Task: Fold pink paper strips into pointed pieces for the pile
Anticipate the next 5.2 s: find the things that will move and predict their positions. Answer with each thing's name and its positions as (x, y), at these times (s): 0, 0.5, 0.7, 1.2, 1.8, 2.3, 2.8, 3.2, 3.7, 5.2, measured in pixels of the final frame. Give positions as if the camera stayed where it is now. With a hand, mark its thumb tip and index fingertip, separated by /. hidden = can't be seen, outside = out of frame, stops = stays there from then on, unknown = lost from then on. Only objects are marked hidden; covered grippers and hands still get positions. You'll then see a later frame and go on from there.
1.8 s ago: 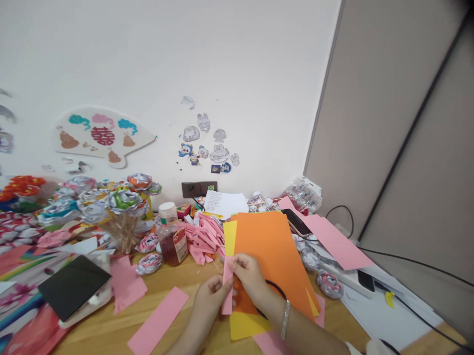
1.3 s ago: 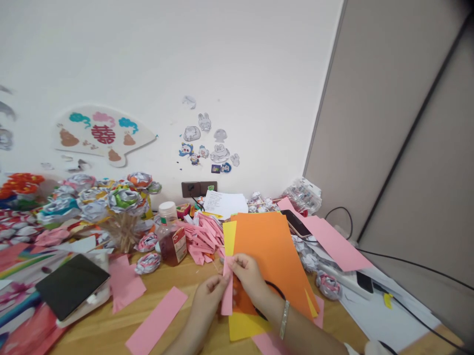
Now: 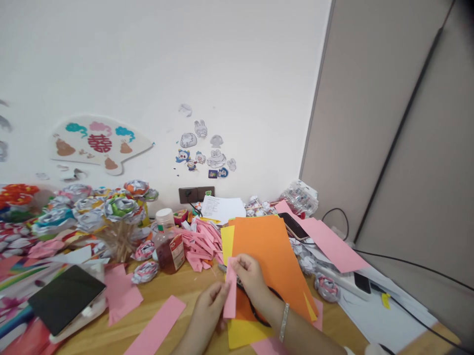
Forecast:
folded pink paper strip: (231, 289) (224, 304) (223, 307) (220, 304) (221, 309) (221, 299) (221, 290) (224, 292) (223, 288) (221, 289)
left hand: (233, 282)/(227, 301) (224, 278)/(221, 293) (222, 277)/(223, 292) (221, 277)/(225, 282) (219, 278)/(222, 286) (221, 281)/(224, 270) (223, 281)/(225, 267) (223, 280)/(222, 265) (222, 280)/(222, 265) (219, 277)/(224, 273)
right hand: (231, 260)/(238, 272) (222, 272)/(228, 282) (221, 274)/(227, 286) (224, 278)/(219, 278) (223, 278)/(224, 286) (223, 279)/(223, 284) (222, 274)/(224, 281) (224, 271)/(224, 278) (225, 266)/(222, 280) (219, 276)/(220, 285)

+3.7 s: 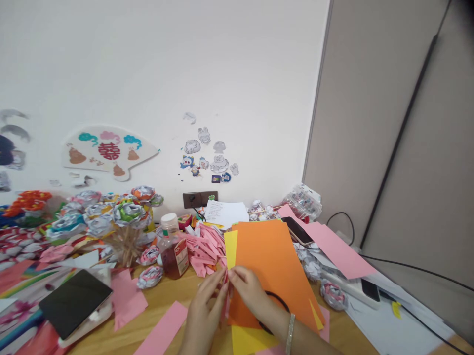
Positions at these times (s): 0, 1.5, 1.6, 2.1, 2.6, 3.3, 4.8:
left hand: (226, 285)/(226, 270) (223, 282)/(228, 279) (222, 281)/(229, 283) (222, 284)/(222, 297) (225, 283)/(225, 294) (223, 283)/(221, 295) (222, 284)/(220, 295)
right hand: (229, 271)/(226, 285) (223, 281)/(224, 290) (223, 282)/(227, 292) (227, 276)/(230, 289) (227, 282)/(232, 290) (230, 279)/(231, 284) (222, 286)/(233, 298)

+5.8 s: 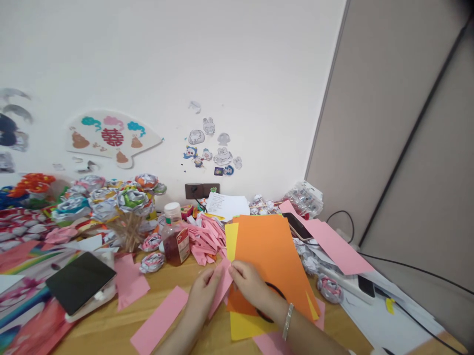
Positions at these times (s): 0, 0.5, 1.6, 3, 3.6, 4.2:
folded pink paper strip: (221, 286) (226, 302) (234, 312) (236, 297) (232, 300) (232, 305)
left hand: (223, 267)/(223, 275) (227, 267)/(231, 281) (230, 270)/(229, 285) (229, 272)/(227, 278) (220, 274)/(223, 260) (221, 273)/(224, 261)
right hand: (230, 269)/(236, 281) (235, 277)/(244, 282) (232, 280)/(243, 284) (227, 272)/(233, 283) (228, 271)/(238, 282) (225, 281)/(238, 287)

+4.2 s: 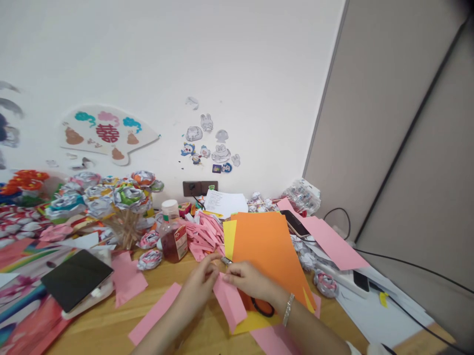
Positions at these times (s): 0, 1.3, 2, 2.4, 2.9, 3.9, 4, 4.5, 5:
folded pink paper strip: (230, 301) (229, 303) (233, 297) (225, 259) (225, 254) (226, 251) (227, 251) (223, 253) (222, 254)
left hand: (219, 270)/(222, 258) (221, 269)/(225, 258) (224, 274)/(227, 272) (217, 263)/(212, 271) (223, 262)/(215, 274) (229, 269)/(222, 269) (230, 269)/(222, 269) (224, 269)/(218, 255) (224, 272)/(222, 273)
right hand: (223, 278)/(236, 283) (223, 277)/(235, 285) (227, 275)/(231, 284) (226, 272)/(221, 274) (224, 271)/(223, 275) (228, 272)/(229, 263) (228, 272)/(228, 263) (229, 265)/(226, 259) (229, 266)/(225, 261)

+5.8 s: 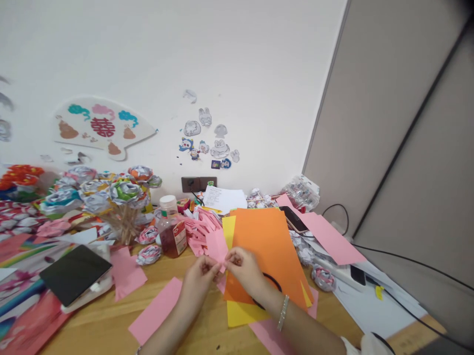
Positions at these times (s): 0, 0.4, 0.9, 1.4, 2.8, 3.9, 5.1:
folded pink paper strip: (218, 248) (217, 249) (214, 248) (215, 246) (222, 276) (223, 284) (223, 284)
left hand: (224, 262)/(217, 270) (224, 263)/(218, 270) (221, 261)/(214, 269) (219, 257)/(201, 240) (226, 264)/(230, 270) stops
right hand: (225, 264)/(225, 263) (225, 264)/(225, 262) (219, 269)/(220, 258) (219, 265)/(226, 249) (232, 249)/(229, 262) (221, 263)/(224, 263) (223, 260)/(223, 262)

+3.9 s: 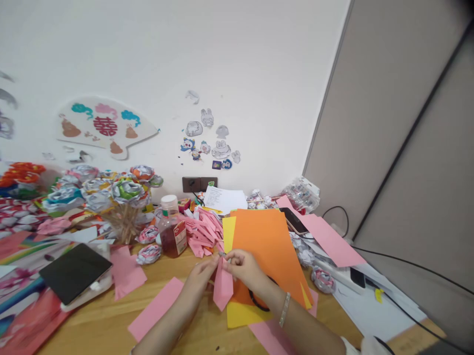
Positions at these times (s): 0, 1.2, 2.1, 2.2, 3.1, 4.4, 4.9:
folded pink paper strip: (223, 284) (223, 284) (222, 288) (222, 289) (222, 290) (220, 297) (221, 289)
left hand: (223, 258)/(225, 267) (226, 262)/(228, 267) (226, 262)/(226, 272) (227, 262)/(227, 270) (225, 263)/(226, 272) (229, 268)/(226, 280) (226, 264)/(218, 279)
right hand: (221, 263)/(224, 264) (224, 260)/(223, 263) (224, 262)/(226, 264) (224, 262)/(226, 264) (224, 260)/(227, 264) (226, 265)/(222, 257) (228, 260)/(226, 254)

